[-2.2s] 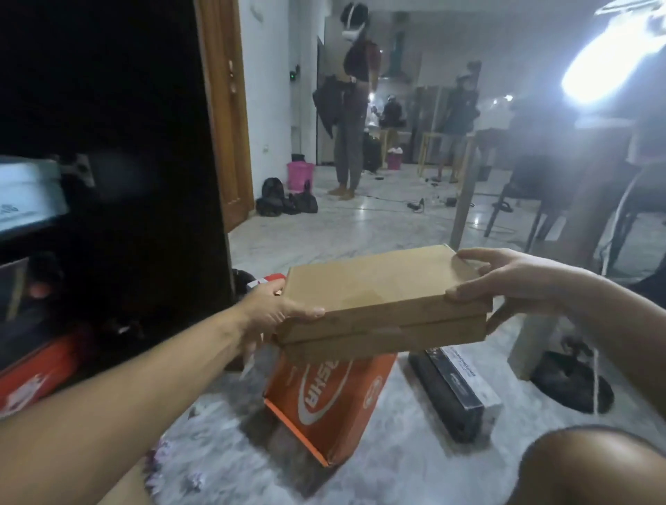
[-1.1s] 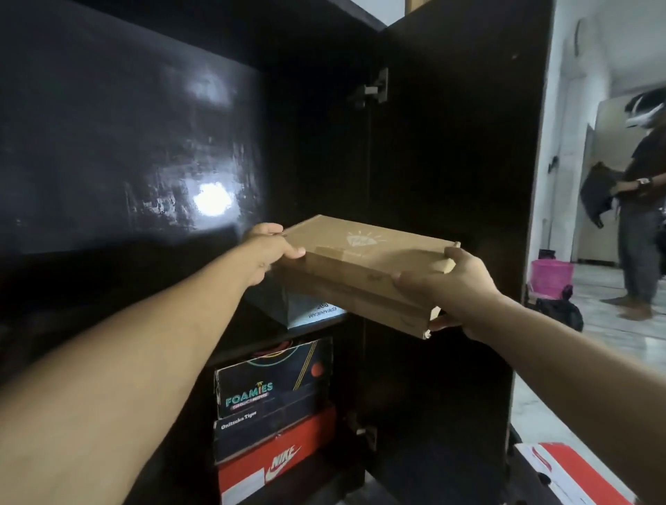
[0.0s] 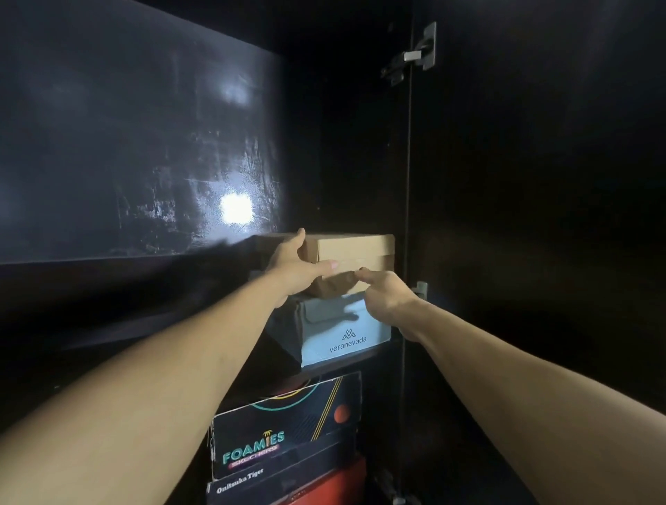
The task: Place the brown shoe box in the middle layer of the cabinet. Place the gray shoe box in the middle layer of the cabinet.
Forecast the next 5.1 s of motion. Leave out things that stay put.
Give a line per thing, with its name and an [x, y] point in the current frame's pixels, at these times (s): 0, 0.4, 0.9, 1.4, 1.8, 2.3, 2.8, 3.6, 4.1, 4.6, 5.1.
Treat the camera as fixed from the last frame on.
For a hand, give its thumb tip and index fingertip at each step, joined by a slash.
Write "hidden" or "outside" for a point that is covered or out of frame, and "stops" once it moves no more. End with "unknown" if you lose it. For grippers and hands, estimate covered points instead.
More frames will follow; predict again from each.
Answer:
left hand: [338, 262]/[301, 226] [345, 260]/[302, 220] outside/[661, 421] unknown
right hand: [379, 294]/[355, 275] [401, 296]/[381, 284] outside unknown

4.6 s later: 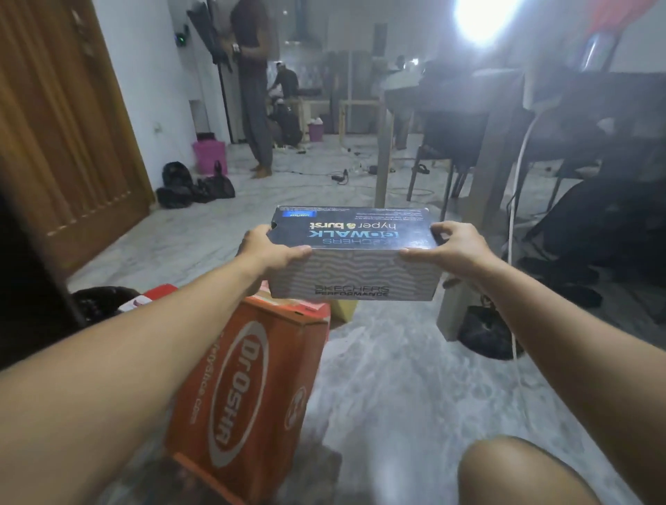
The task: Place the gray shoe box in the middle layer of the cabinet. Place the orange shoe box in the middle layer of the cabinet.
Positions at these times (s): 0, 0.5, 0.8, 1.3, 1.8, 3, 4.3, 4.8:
gray patterned Skechers shoe box: [354, 253] [203, 239] [33, 253] outside outside outside hidden hidden
left hand: [311, 250]/[290, 239] [118, 234]/[95, 225] outside unknown
right hand: [398, 253]/[422, 239] [254, 234]/[281, 215] [104, 244]/[151, 200] outside unknown

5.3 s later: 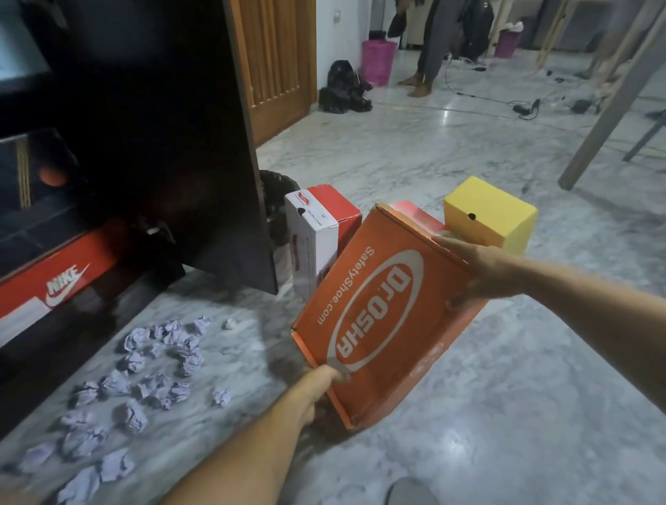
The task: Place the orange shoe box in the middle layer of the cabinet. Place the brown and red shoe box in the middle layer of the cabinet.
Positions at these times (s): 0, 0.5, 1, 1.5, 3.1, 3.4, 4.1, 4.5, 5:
orange Dr. Osha shoe box: [387, 312] [372, 348] outside hidden hidden hidden hidden hidden hidden
left hand: [356, 379]/[345, 372] [310, 414]/[294, 362] outside unknown
right hand: [447, 310]/[432, 238] [418, 304]/[417, 230] [112, 247]/[205, 165] outside unknown

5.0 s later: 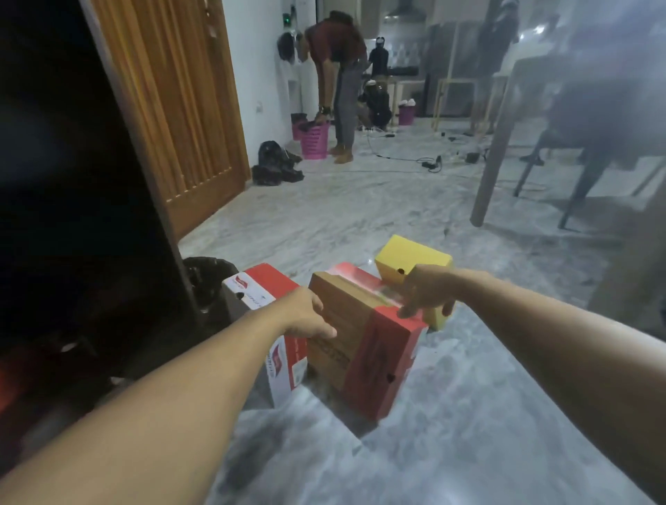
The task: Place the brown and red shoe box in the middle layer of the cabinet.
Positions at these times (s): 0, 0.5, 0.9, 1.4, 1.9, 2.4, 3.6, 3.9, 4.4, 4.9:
brown and red Skechers shoe box: [362, 342] [361, 340] [372, 348] [412, 403] [418, 419] [416, 433] outside outside hidden hidden
left hand: [339, 331]/[320, 309] [344, 310]/[324, 282] [346, 323]/[316, 292] [365, 370]/[354, 361] [381, 425]/[366, 392] [372, 479]/[351, 412] outside unknown
right hand: [399, 317]/[409, 303] [388, 336]/[401, 315] [418, 352]/[420, 326] [491, 387]/[473, 362] [479, 436]/[488, 402] [464, 479]/[486, 432] [137, 390]/[185, 247] outside unknown

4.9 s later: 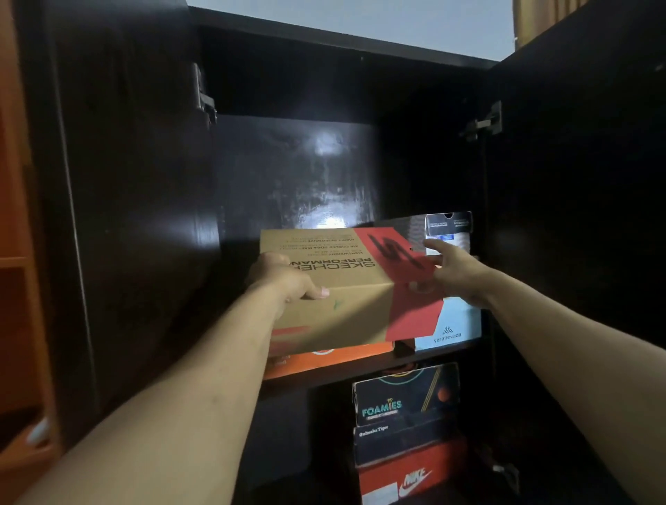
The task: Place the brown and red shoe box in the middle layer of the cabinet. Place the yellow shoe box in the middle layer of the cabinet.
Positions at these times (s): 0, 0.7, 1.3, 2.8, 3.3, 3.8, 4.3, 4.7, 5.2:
brown and red Skechers shoe box: [349, 286] [322, 286] [316, 284] hidden hidden hidden hidden hidden hidden
left hand: [330, 293]/[290, 264] [280, 298]/[293, 261] [282, 325]/[288, 276] outside outside outside unknown
right hand: [408, 292]/[419, 244] [371, 267]/[376, 257] [368, 298]/[353, 264] outside unknown

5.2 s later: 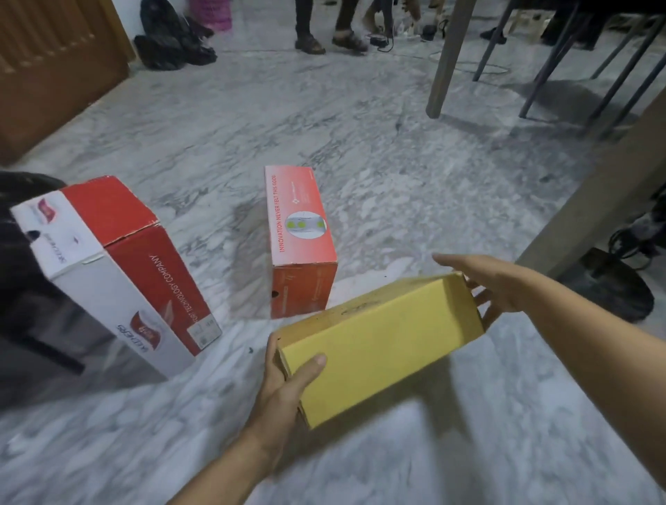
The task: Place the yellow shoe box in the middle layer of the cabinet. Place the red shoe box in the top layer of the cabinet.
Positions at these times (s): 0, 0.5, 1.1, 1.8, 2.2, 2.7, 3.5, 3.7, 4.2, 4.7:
yellow shoe box: [380, 346] [319, 468] hidden hidden hidden hidden hidden hidden hidden hidden
left hand: [337, 370]/[296, 320] [205, 435]/[207, 404] unknown
right hand: [431, 255]/[447, 273] [406, 344]/[417, 306] unknown

